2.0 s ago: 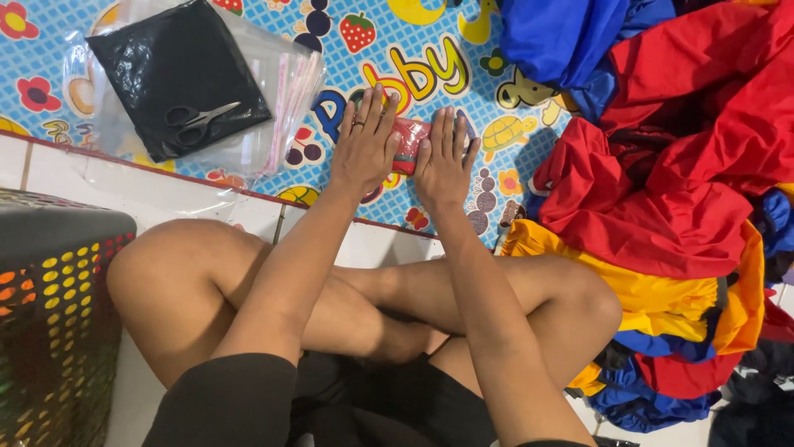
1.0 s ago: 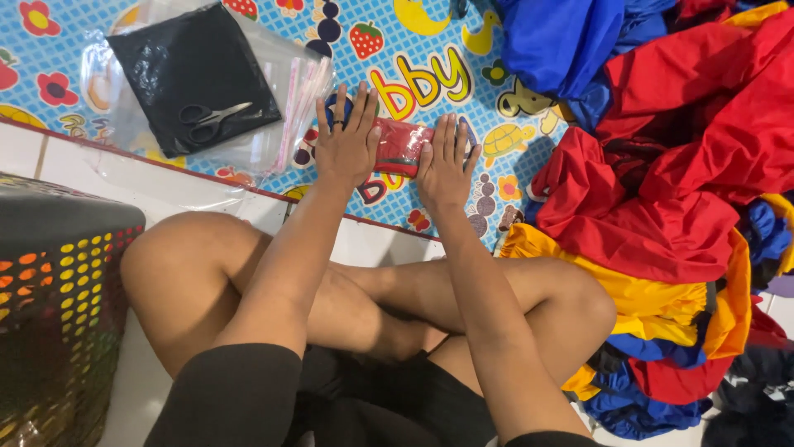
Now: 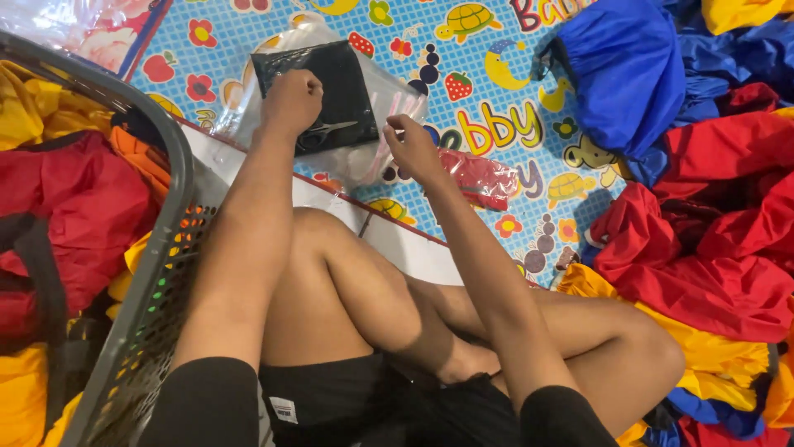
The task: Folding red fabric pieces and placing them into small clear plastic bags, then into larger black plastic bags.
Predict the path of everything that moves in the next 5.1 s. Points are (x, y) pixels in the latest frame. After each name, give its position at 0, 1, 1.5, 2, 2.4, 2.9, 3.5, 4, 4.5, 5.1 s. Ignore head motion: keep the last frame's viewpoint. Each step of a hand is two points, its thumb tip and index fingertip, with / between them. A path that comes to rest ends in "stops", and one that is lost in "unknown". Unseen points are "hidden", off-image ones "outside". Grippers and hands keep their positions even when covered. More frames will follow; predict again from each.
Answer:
black plastic bag: (325, 97) (315, 105) (326, 102) (342, 100) (393, 77) (500, 209) (477, 212) (443, 221) (446, 242) (458, 228)
left hand: (313, 94)/(317, 94) (325, 101)/(318, 100) (329, 97)/(325, 101) (323, 89)/(316, 94) (335, 88)/(323, 83) (466, 130)/(460, 166) (462, 177)/(447, 186) (408, 175)/(397, 137) (474, 190)/(465, 202) (477, 144)/(465, 171)
right hand: (388, 131)/(390, 125) (348, 126)/(357, 135) (357, 118)/(356, 121) (359, 109)/(362, 114) (443, 81)/(432, 86) (544, 199)/(540, 200) (500, 215)/(511, 200) (508, 211)/(504, 208) (480, 222)/(481, 214) (498, 214)/(496, 222)

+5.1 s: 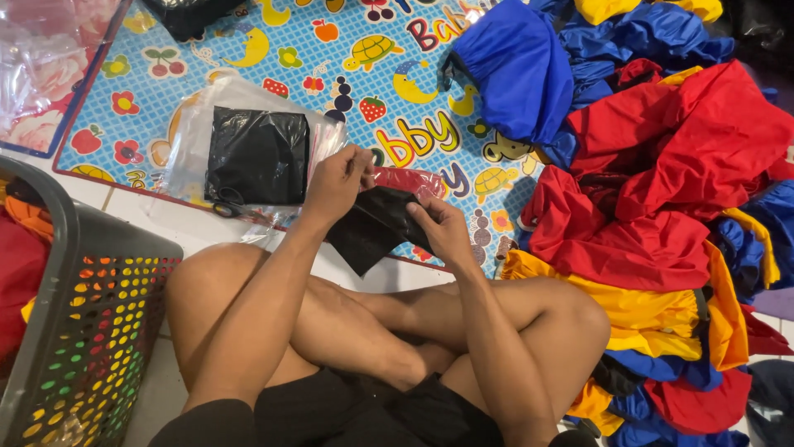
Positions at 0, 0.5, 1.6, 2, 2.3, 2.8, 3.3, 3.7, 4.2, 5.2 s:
folded red fabric in clear bag: (404, 184) (404, 184) (382, 188) (385, 195) (386, 204) (401, 210) (403, 185) (409, 220) (405, 197) (393, 217)
black plastic bag: (378, 226) (414, 146) (262, 143) stops
left hand: (367, 147)/(367, 173) (351, 142)/(397, 171) (200, 116)/(159, 104) (369, 212)/(367, 218) (368, 200)/(364, 209) (379, 200)/(373, 195) (382, 183)/(379, 198) (391, 201)/(377, 228) (378, 186)/(376, 198) (376, 187)/(380, 200)
right hand: (414, 207)/(415, 215) (453, 109)/(435, 118) (401, 167)/(396, 158) (397, 176)/(401, 174) (393, 183)/(400, 193) (389, 184)/(395, 188) (408, 175)/(402, 169) (426, 159)/(422, 182) (435, 144)/(431, 172) (414, 158)/(409, 178)

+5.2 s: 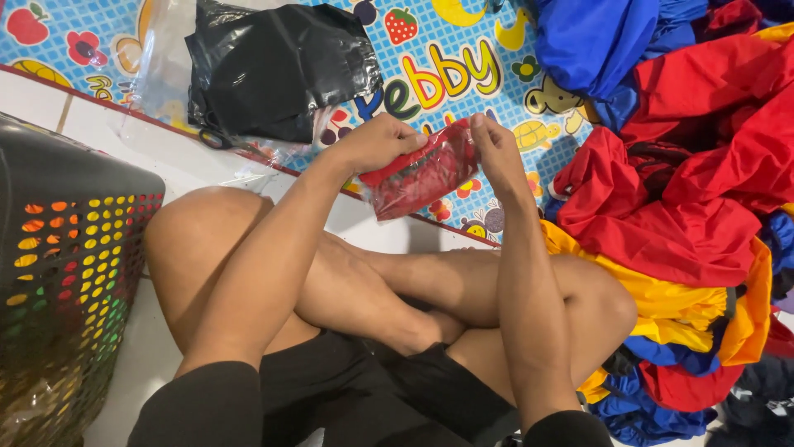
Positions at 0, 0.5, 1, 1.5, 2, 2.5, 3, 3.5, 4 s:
folded red fabric in clear bag: (423, 171) (429, 185) (428, 166) (481, 118) (482, 122) (477, 142) (462, 178) (459, 166) (460, 158)
black plastic bag: (283, 67) (283, 67) (283, 67) (283, 67) (304, 85) (372, 111) (371, 115) (362, 137) (359, 145)
left hand: (422, 143)/(421, 158) (429, 169)/(431, 165) (423, 156)/(424, 150) (395, 158)/(390, 126) (397, 153)/(384, 112) (410, 152)/(404, 147) (408, 152)/(403, 153) (407, 143)/(404, 153) (415, 149)/(404, 152)
right hand: (474, 115)/(458, 136) (467, 117)/(460, 150) (452, 162)/(455, 152) (508, 120)/(518, 115) (507, 121)/(517, 116) (496, 141)/(508, 136) (489, 172)/(494, 170) (477, 163)/(485, 158) (471, 157)/(479, 156)

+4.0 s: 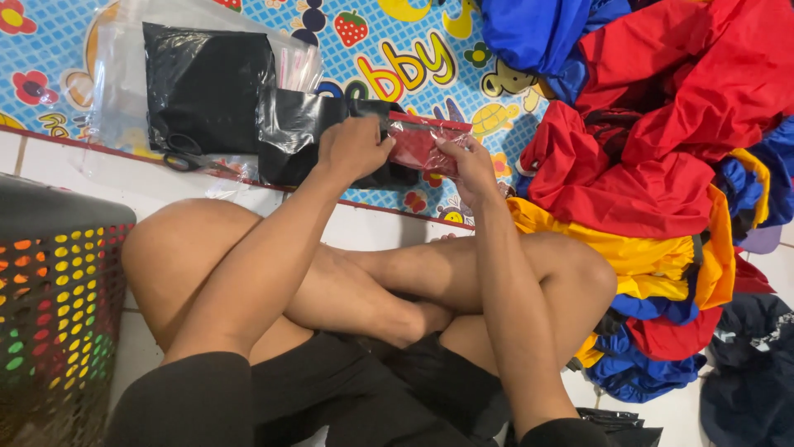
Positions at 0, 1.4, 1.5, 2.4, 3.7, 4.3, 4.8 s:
folded red fabric in clear bag: (427, 143) (401, 153) (406, 151) hidden hidden hidden hidden
black plastic bag: (323, 138) (314, 119) (321, 111) (374, 69) (376, 87) (371, 75) (367, 74)
left hand: (379, 138)/(370, 143) (371, 138)/(369, 129) (377, 140)/(375, 127) (374, 96)/(355, 100) (353, 60)/(338, 70) (361, 65)/(333, 65) (354, 62)/(321, 55)
right hand: (437, 140)/(445, 139) (418, 144)/(415, 141) (415, 143)/(414, 140) (428, 136)/(434, 119) (430, 112)/(426, 108) (449, 94)/(421, 94) (479, 105)/(475, 93)

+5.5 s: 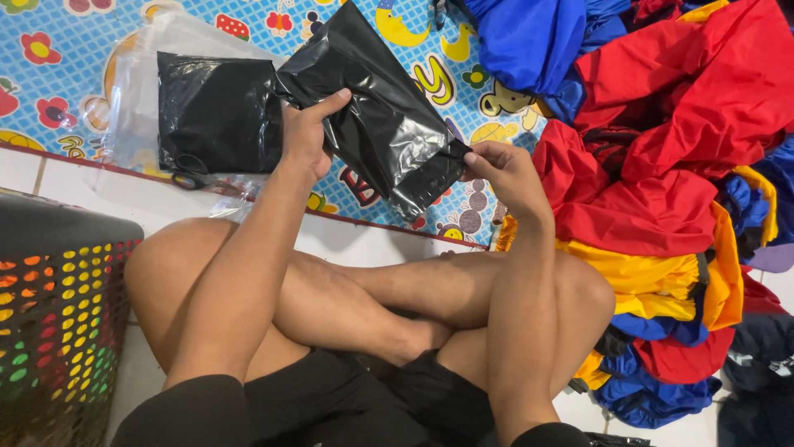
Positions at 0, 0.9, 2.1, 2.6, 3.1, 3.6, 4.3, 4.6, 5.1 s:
black plastic bag: (371, 109) (367, 108) (396, 168) (405, 167) stops
left hand: (354, 88)/(322, 84) (334, 94)/(333, 90) (353, 157)/(339, 163) (410, 135)/(406, 103) (391, 133)/(388, 105) (402, 138)/(400, 106) (403, 144)/(401, 111) stops
right hand: (468, 157)/(462, 155) (474, 151)/(463, 146) (457, 129)/(463, 124) (420, 136)/(431, 112) (430, 140)/(438, 117) (411, 139)/(421, 114) (409, 143)/(426, 118) stops

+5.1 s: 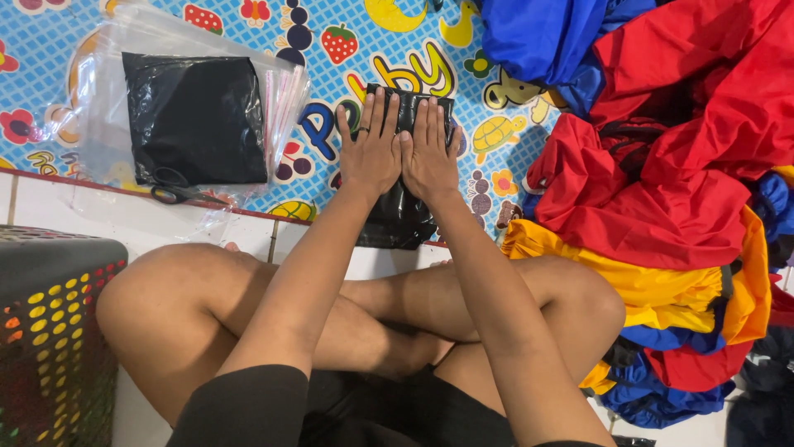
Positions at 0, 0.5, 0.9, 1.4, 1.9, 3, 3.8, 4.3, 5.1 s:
left hand: (398, 134)/(394, 99) (397, 133)/(393, 99) (398, 133)/(393, 99) (399, 133)/(394, 97) (399, 111)/(396, 86) (409, 126)/(400, 88) (390, 114)/(386, 86) stops
right hand: (407, 133)/(423, 104) (405, 132)/(421, 105) (405, 132)/(420, 105) (407, 131)/(427, 103) (432, 123)/(441, 97) (420, 126)/(439, 97) (398, 128)/(413, 93) stops

